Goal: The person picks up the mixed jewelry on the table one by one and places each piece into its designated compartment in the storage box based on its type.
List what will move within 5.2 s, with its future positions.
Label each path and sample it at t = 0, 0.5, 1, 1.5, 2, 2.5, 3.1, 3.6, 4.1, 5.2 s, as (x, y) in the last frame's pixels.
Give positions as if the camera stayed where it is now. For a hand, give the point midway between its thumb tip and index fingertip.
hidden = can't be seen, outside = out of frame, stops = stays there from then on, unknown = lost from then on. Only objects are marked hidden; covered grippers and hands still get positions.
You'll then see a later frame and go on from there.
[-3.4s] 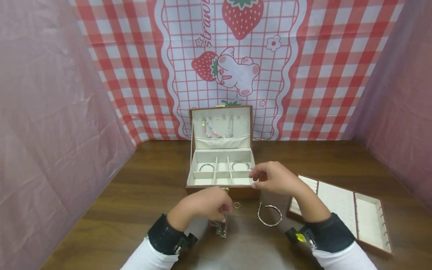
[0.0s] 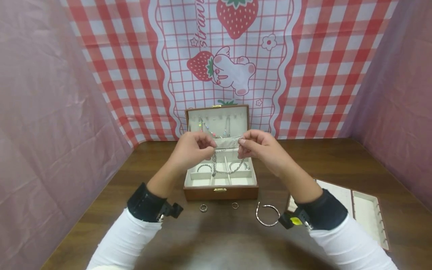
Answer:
silver chain necklace with pendant: (227, 170) (231, 159) (240, 162) (243, 156) (240, 164) (234, 169) (218, 160) (235, 140) (239, 133) (240, 124)
left hand: (218, 149) (225, 156) (231, 143) (243, 142) (238, 132) (234, 132) (221, 127) (193, 159) (193, 173) (191, 175)
right hand: (243, 144) (231, 125) (229, 121) (242, 123) (246, 137) (234, 132) (225, 119) (234, 98) (241, 86) (242, 100)

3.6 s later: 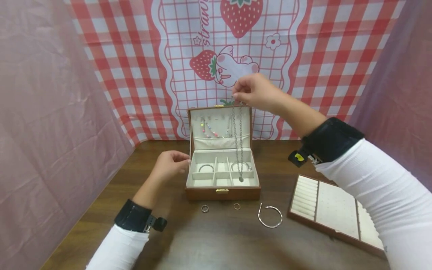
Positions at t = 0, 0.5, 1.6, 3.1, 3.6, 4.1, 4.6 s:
silver chain necklace with pendant: (238, 141) (242, 133) (242, 125) (239, 130) (239, 133) (238, 126) (238, 125)
left hand: (195, 159) (195, 173) (193, 175) (194, 175) (194, 175) (196, 171) (194, 176)
right hand: (238, 98) (244, 86) (245, 100) (247, 113) (252, 130) (246, 143) (241, 144)

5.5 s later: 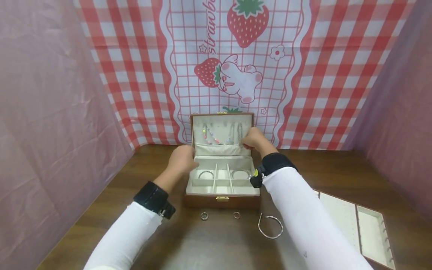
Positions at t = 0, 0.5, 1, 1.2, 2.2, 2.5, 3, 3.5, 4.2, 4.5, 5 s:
left hand: (201, 160) (229, 145) (231, 147) (231, 147) (231, 149) (230, 147) (226, 149) (222, 173) (216, 191) (218, 192) (219, 195)
right hand: (247, 144) (252, 135) (249, 133) (248, 135) (249, 139) (250, 137) (250, 155) (267, 184) (273, 212) (274, 215) (276, 216)

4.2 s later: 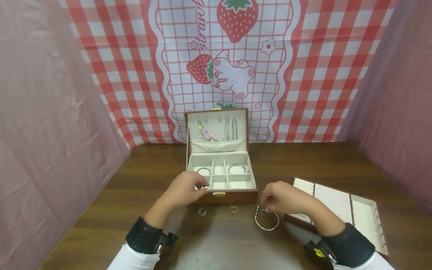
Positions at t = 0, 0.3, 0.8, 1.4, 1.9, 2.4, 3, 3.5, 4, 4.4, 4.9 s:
twisted silver open bangle: (267, 219) (266, 218) (267, 219) (264, 218) (254, 209) (240, 193) (233, 186) (216, 173) (208, 163) (204, 166) (201, 177)
left hand: (212, 188) (213, 188) (215, 191) (216, 191) (223, 194) (235, 198) (227, 184) (212, 169) (207, 157) (208, 156) (205, 168)
right hand: (268, 205) (270, 209) (272, 209) (269, 206) (263, 199) (253, 189) (250, 191) (261, 177) (257, 177) stops

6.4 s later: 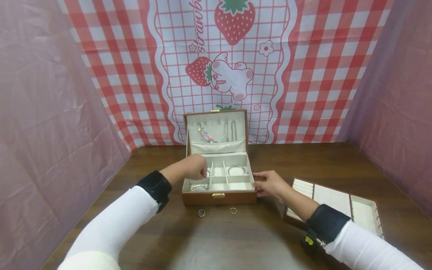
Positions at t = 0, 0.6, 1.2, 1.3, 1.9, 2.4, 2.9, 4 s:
chunky silver ring: (201, 213) (201, 213) (201, 213) (201, 213) (203, 214) (221, 200) (242, 184) (245, 181)
left hand: (206, 177) (205, 191) (205, 208) (205, 210) (206, 213) (227, 203) (244, 183) (246, 180)
right hand: (256, 179) (253, 182) (247, 206) (248, 207) (247, 211) (249, 204) (248, 182) (251, 183)

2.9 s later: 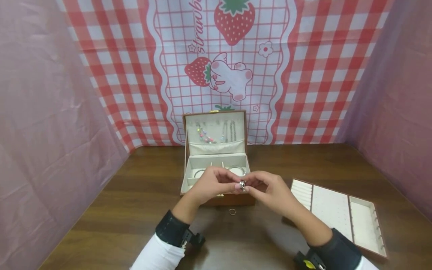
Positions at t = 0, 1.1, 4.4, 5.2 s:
left hand: (244, 184) (246, 181) (299, 212) (300, 213)

